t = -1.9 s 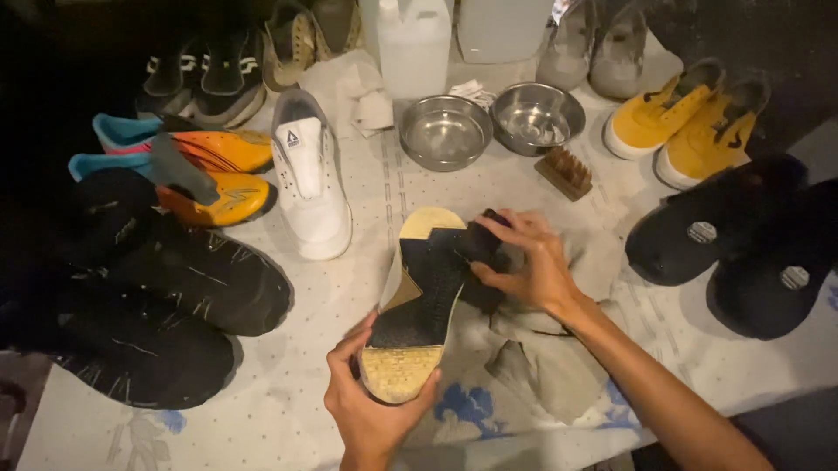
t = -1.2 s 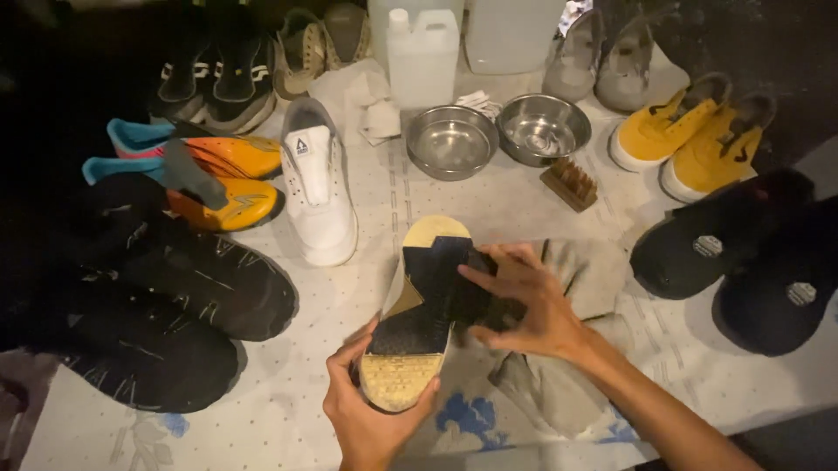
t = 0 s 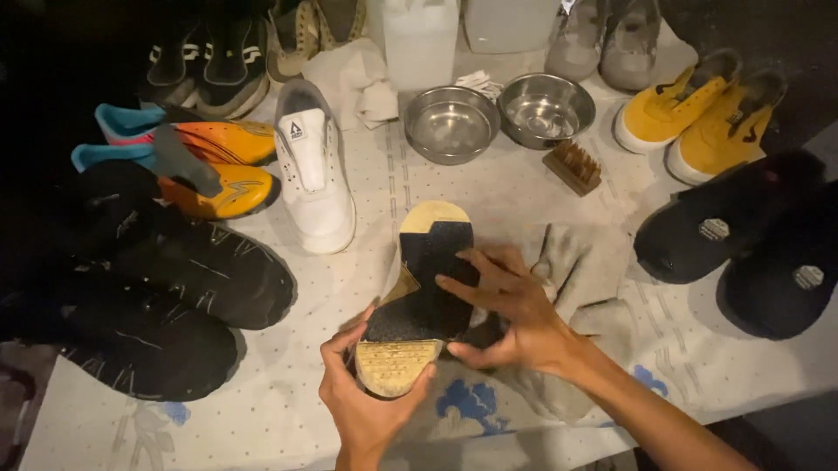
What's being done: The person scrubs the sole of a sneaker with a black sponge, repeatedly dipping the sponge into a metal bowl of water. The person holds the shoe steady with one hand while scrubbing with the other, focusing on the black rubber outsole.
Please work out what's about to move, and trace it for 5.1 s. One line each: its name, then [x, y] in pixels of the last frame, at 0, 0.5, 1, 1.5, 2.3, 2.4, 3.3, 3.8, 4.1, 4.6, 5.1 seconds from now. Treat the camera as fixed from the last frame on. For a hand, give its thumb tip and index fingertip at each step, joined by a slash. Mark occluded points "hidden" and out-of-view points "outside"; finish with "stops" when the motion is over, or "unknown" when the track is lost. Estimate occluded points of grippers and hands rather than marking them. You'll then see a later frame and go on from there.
black scrubbing sponge: [457, 305] [479, 238] [486, 237] [474, 242] [457, 220] [459, 212] [425, 236] [424, 241] [426, 238] [423, 245] [425, 225]
right hand: [457, 336]/[457, 283] [473, 281]/[470, 229] [478, 268]/[473, 216] [471, 271]/[465, 218] [445, 248]/[451, 200] [449, 251]/[451, 201] [427, 265]/[403, 220] [428, 272]/[397, 224] [427, 271]/[402, 224] [426, 276]/[398, 229] [431, 266]/[405, 220]

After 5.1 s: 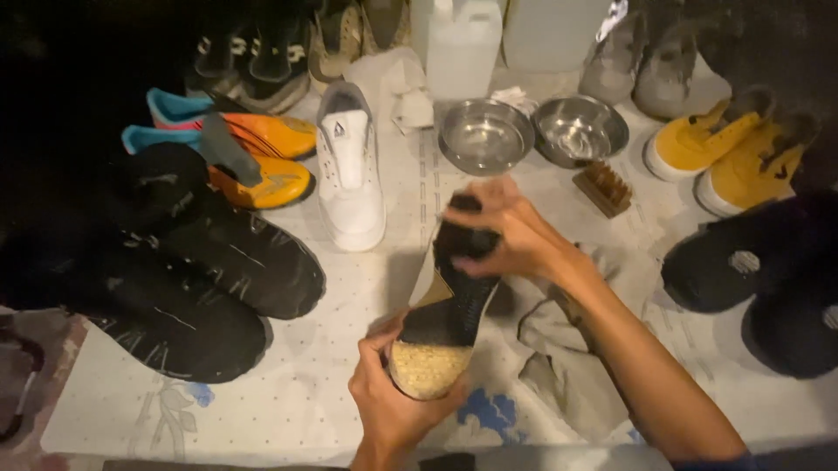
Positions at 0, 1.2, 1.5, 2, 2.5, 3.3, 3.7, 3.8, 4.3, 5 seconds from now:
black scrubbing sponge: [461, 230] [464, 246] [468, 233] [471, 226] [471, 222] [471, 225] [489, 222] [506, 219] [493, 216] [474, 241]
right hand: [462, 270]/[442, 223] [459, 276]/[442, 227] [461, 267]/[445, 217] [464, 260]/[452, 215] [464, 261]/[458, 209] [464, 257]/[462, 211] [484, 255]/[477, 212] [493, 250]/[490, 209] [485, 248]/[485, 205] [462, 270]/[457, 222]

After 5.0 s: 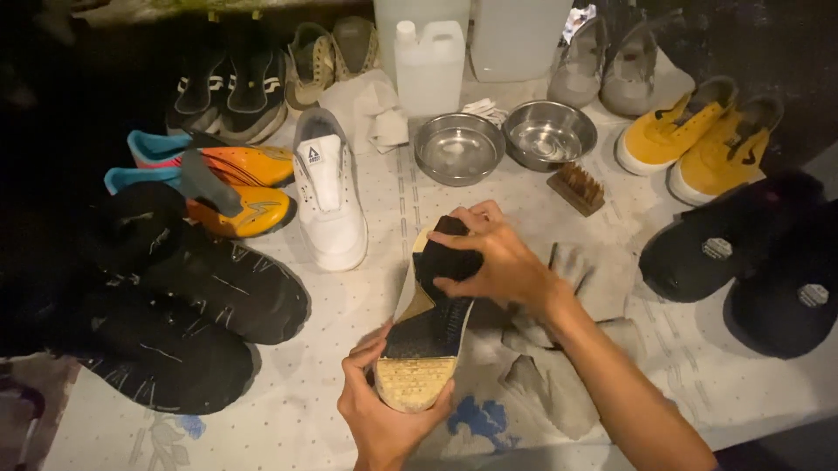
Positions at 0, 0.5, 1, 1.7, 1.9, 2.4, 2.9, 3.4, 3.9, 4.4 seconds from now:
black scrubbing sponge: [449, 251] [461, 237] [448, 243] [460, 259] [464, 241] [469, 273] [482, 266] [490, 268] [482, 243] [485, 229]
right hand: [440, 280]/[432, 234] [452, 273]/[444, 231] [445, 276]/[430, 234] [452, 295]/[440, 248] [454, 280]/[448, 234] [468, 298]/[460, 252] [474, 302]/[470, 253] [480, 301]/[476, 246] [469, 269]/[480, 221] [476, 258]/[478, 216]

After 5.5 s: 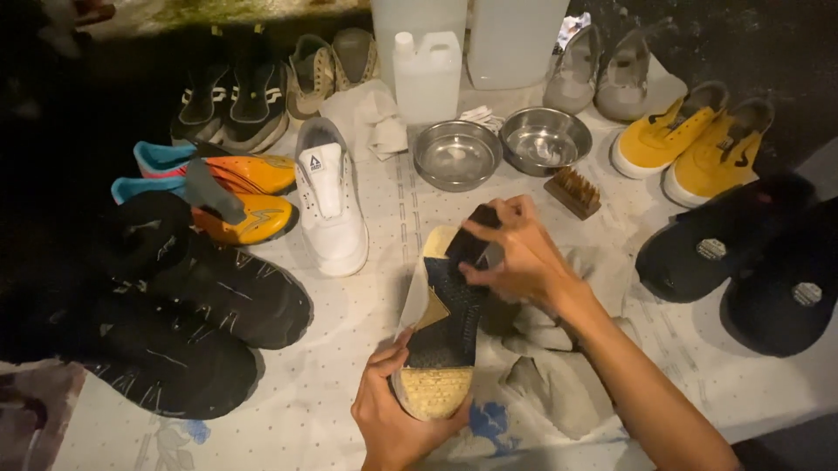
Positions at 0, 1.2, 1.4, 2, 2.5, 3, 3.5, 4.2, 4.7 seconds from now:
black scrubbing sponge: [473, 235] [474, 251] [472, 234] [479, 267] [485, 281] [497, 272] [490, 236] [493, 244] [486, 281]
left hand: [471, 393]/[406, 362] [470, 394]/[406, 362] [470, 393]/[407, 360] [462, 390]/[396, 355] [459, 386]/[390, 357] [454, 383]/[387, 354] [452, 381]/[385, 356] stops
right hand: [462, 273]/[463, 225] [466, 283]/[462, 237] [463, 273]/[464, 227] [484, 294]/[467, 245] [483, 313]/[472, 259] [487, 313]/[494, 250] [485, 273]/[483, 228] [492, 267]/[485, 223] [482, 309]/[478, 258]

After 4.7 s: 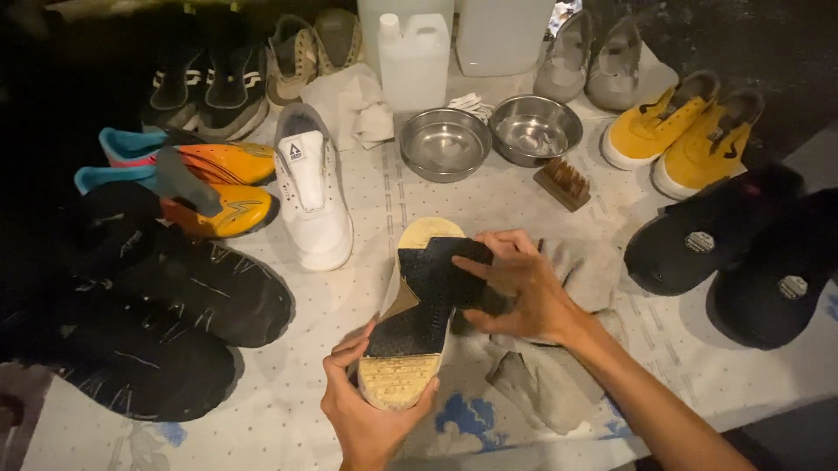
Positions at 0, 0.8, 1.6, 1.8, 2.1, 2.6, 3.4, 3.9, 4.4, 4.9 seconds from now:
white sneaker with black and tan sole: [415, 315] [417, 319] [422, 315] [427, 315] [429, 314] [430, 320] [426, 316] [436, 299] [440, 305] [437, 309]
black scrubbing sponge: [473, 276] [453, 321] [464, 312] [448, 329] [451, 329] [449, 340] [459, 323] [472, 301] [479, 300] [470, 308]
left hand: [433, 378]/[363, 351] [439, 381]/[372, 348] [455, 370]/[397, 353] [453, 371]/[382, 337] [451, 369]/[385, 342] [434, 370]/[387, 342] [416, 231]/[401, 220] [386, 238]/[378, 209] [401, 294]/[378, 229] [433, 295]/[378, 239]
right hand: [469, 305]/[465, 252] [450, 361]/[449, 293] [441, 340]/[469, 284] [438, 360]/[451, 313] [440, 359]/[464, 306] [435, 365]/[460, 310] [445, 348]/[462, 298] [463, 334]/[470, 279] [475, 340]/[479, 277] [464, 352]/[462, 291]

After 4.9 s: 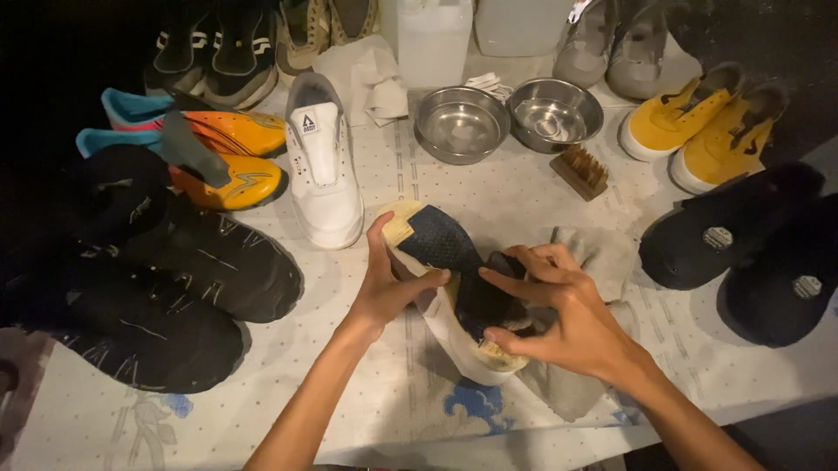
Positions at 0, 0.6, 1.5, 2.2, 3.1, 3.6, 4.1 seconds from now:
black scrubbing sponge: [490, 290] [489, 279] [489, 271] [485, 299] [489, 307] [507, 288] [491, 306]
right hand: [482, 334]/[482, 273] [479, 326]/[481, 266] [481, 318]/[475, 262] [474, 348]/[478, 281] [474, 364]/[481, 290] [497, 327]/[499, 263] [483, 360]/[479, 289]

